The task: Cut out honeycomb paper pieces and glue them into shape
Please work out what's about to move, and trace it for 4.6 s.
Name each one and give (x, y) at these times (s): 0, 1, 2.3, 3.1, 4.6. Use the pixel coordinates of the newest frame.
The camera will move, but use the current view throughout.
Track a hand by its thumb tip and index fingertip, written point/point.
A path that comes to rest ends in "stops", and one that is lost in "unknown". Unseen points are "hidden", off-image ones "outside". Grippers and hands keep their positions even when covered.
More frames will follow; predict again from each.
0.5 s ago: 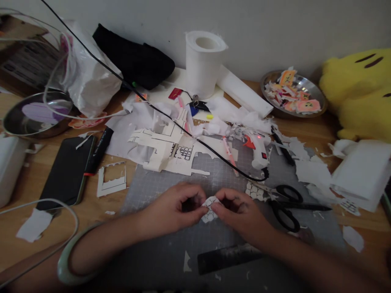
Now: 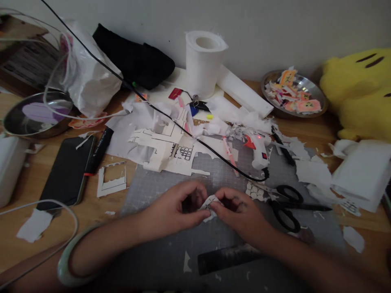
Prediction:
left hand: (209, 211)/(204, 205) (201, 190)/(206, 195) (202, 188)/(198, 195) (205, 202)/(204, 208) (206, 204)/(200, 210)
right hand: (210, 205)/(215, 210) (213, 198)/(219, 200) (215, 196)/(221, 200) (211, 202)/(218, 206) (210, 207)/(217, 212)

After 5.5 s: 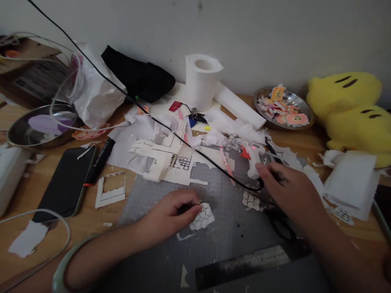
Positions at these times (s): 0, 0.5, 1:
white hot glue gun: (250, 155) (268, 142) (274, 152)
right hand: (255, 169)/(263, 184) (270, 163)/(266, 168) (257, 172)/(266, 166)

